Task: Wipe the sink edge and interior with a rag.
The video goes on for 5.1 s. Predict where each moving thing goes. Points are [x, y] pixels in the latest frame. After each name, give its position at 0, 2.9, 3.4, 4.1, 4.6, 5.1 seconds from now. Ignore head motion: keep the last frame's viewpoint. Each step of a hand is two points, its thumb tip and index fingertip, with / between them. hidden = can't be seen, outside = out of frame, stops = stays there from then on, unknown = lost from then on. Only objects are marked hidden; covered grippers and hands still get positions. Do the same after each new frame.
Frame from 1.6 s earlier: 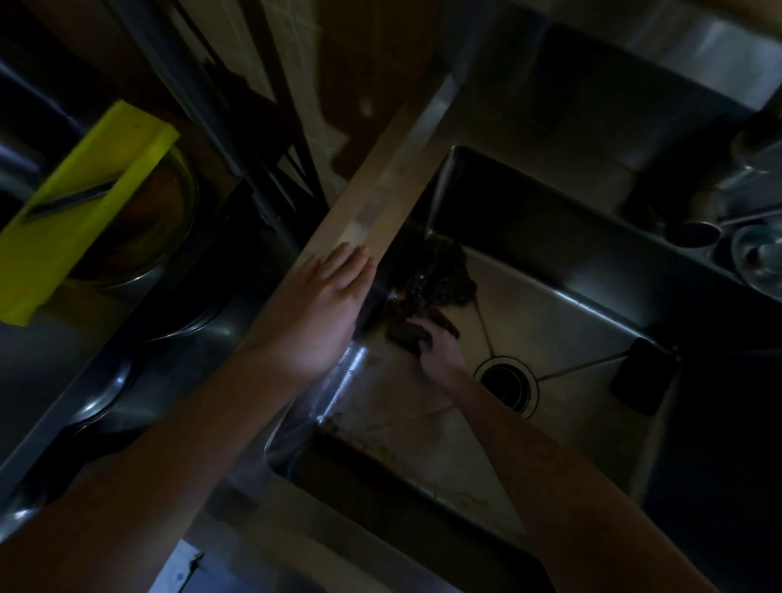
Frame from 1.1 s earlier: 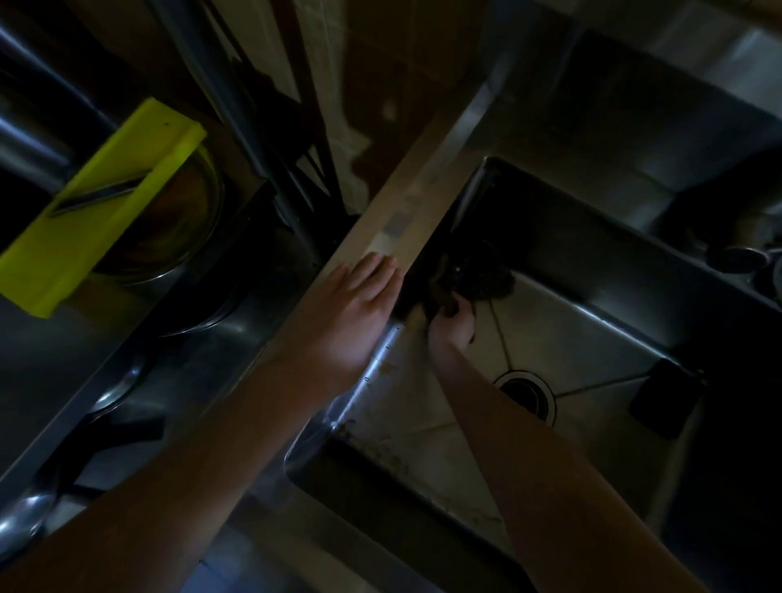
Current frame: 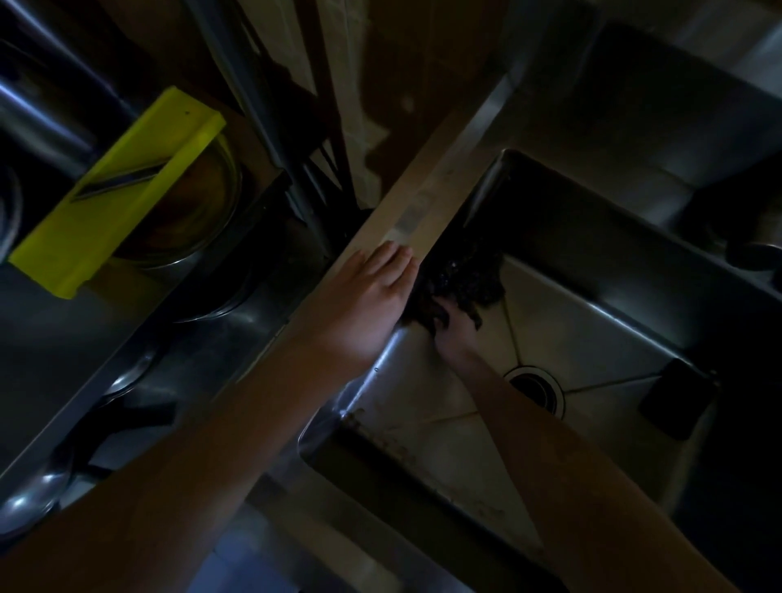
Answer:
dark gray rag: [447, 312] [464, 476] [570, 528] [591, 556] [628, 516] [629, 504]
left hand: [397, 293]/[419, 245] [432, 512]/[439, 458] [493, 516]/[497, 459] [509, 519]/[509, 461] stops
right hand: [438, 317]/[435, 296] [477, 509]/[449, 486] outside/[552, 555] [604, 586]/[592, 573] [635, 533]/[622, 521] [603, 515]/[648, 509]

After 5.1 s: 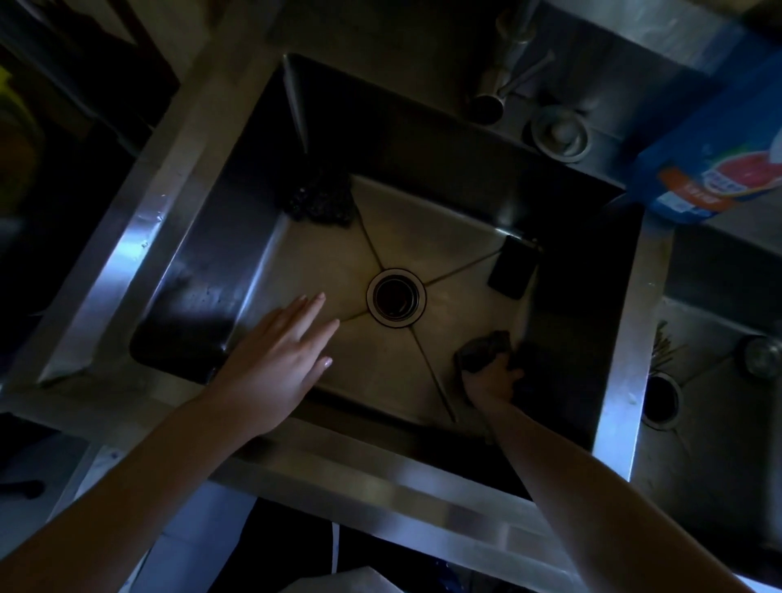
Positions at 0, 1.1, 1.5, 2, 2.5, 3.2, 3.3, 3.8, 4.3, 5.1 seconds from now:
dark gray rag: [481, 356] [472, 336] [435, 315] [446, 276] [384, 268] [374, 255] [382, 271] [302, 315] [337, 329] [335, 364]
left hand: [329, 358]/[335, 319] [306, 350]/[311, 310] [295, 345]/[300, 306] [262, 358]/[264, 323] [239, 289]/[237, 237] [216, 243]/[218, 210] [214, 242]/[218, 210] [211, 242]/[214, 218] stops
right hand: [462, 369]/[498, 356] [480, 344]/[485, 319] [421, 332]/[423, 304] [449, 283]/[444, 263] [397, 284]/[374, 266] [382, 273]/[359, 265] [393, 287]/[368, 282] [313, 336]/[295, 322] [349, 352]/[321, 335] [345, 393]/[323, 381]

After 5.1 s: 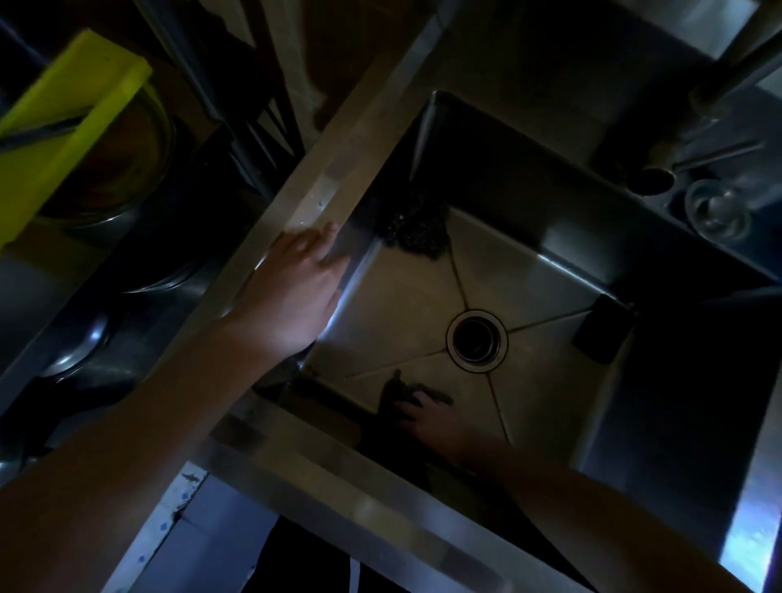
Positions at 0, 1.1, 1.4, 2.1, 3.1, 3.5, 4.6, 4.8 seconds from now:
dark gray rag: [407, 401] [498, 435] [519, 383] [493, 264] [471, 286] [433, 313] [400, 391] [428, 402]
left hand: [338, 278]/[339, 256] [374, 341]/[384, 304] [393, 326]/[410, 288] [352, 289]/[364, 234] [343, 278]/[351, 236] [350, 271]/[360, 228] [344, 277]/[352, 236] [345, 301]/[356, 258]
right hand: [416, 434]/[392, 416] [526, 482]/[506, 474] [524, 403]/[503, 395] [498, 264]/[492, 248] [468, 305]/[455, 290] [445, 333]/[424, 314] [404, 425]/[383, 407] [437, 430]/[410, 415]

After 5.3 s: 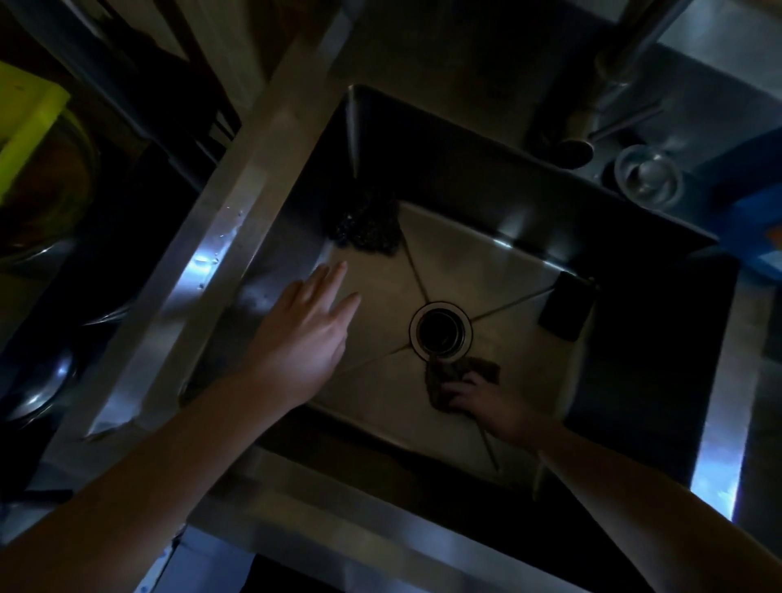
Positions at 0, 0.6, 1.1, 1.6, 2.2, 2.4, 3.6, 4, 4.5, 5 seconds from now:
dark gray rag: [457, 381] [507, 364] [490, 310] [459, 259] [399, 295] [338, 288] [444, 420] [494, 433] [453, 369] [460, 401]
left hand: [329, 340]/[343, 301] [337, 336]/[349, 297] [328, 320]/[343, 280] [305, 331]/[311, 290] [275, 318]/[283, 264] [260, 307]/[270, 267] [283, 320]/[290, 274] [307, 319]/[316, 276] [280, 328]/[283, 286] [274, 342]/[277, 297]
right hand: [467, 408]/[447, 403] [513, 395]/[498, 390] [501, 332]/[495, 322] [462, 273]/[449, 259] [418, 312]/[394, 305] [351, 306]/[331, 294] [455, 445]/[435, 435] [499, 451]/[490, 445] [466, 386]/[449, 359] [479, 421]/[460, 405]

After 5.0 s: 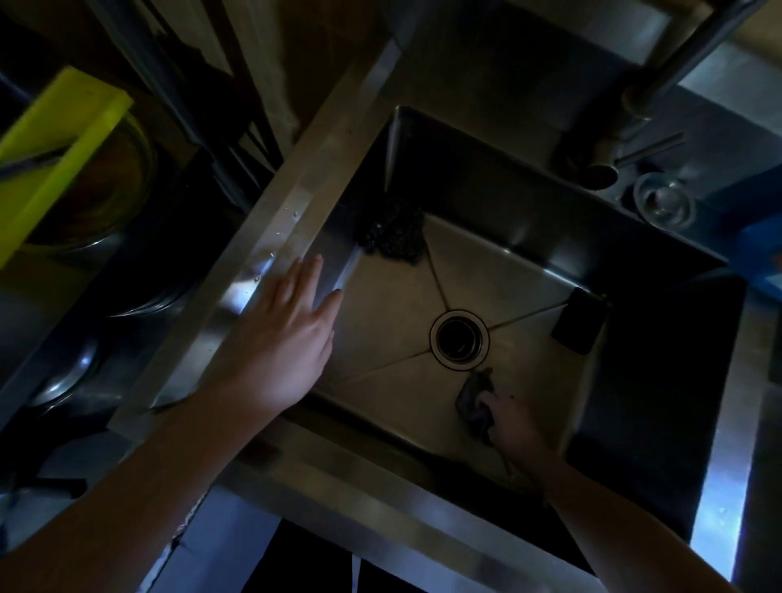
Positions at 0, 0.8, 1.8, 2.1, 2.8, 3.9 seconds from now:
dark gray rag: [477, 405] [502, 438] [522, 429] [535, 426] [599, 397] [633, 297]
left hand: [319, 333]/[324, 292] [347, 340]/[365, 297] [346, 325]/[370, 279] [345, 330]/[367, 277] [327, 352]/[331, 266] outside
right hand: [496, 425]/[477, 409] [518, 450]/[498, 429] [538, 448]/[532, 405] [548, 447]/[536, 397] [621, 421]/[597, 361] [647, 277]/[600, 168]

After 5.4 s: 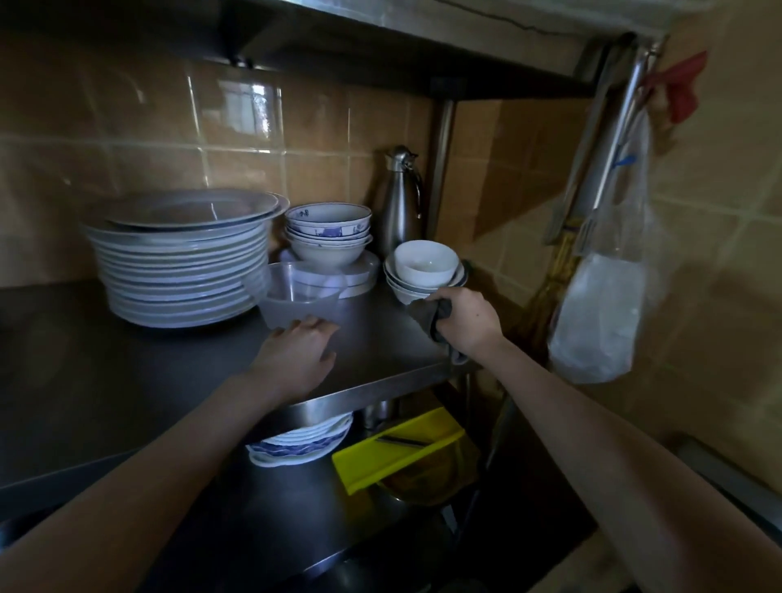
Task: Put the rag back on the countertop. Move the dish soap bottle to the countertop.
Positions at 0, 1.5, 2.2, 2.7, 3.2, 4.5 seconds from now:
left hand: [335, 350]/[339, 322] [487, 451]/[495, 417] outside outside outside outside
right hand: [445, 321]/[425, 299] [604, 487]/[586, 439] outside outside unknown

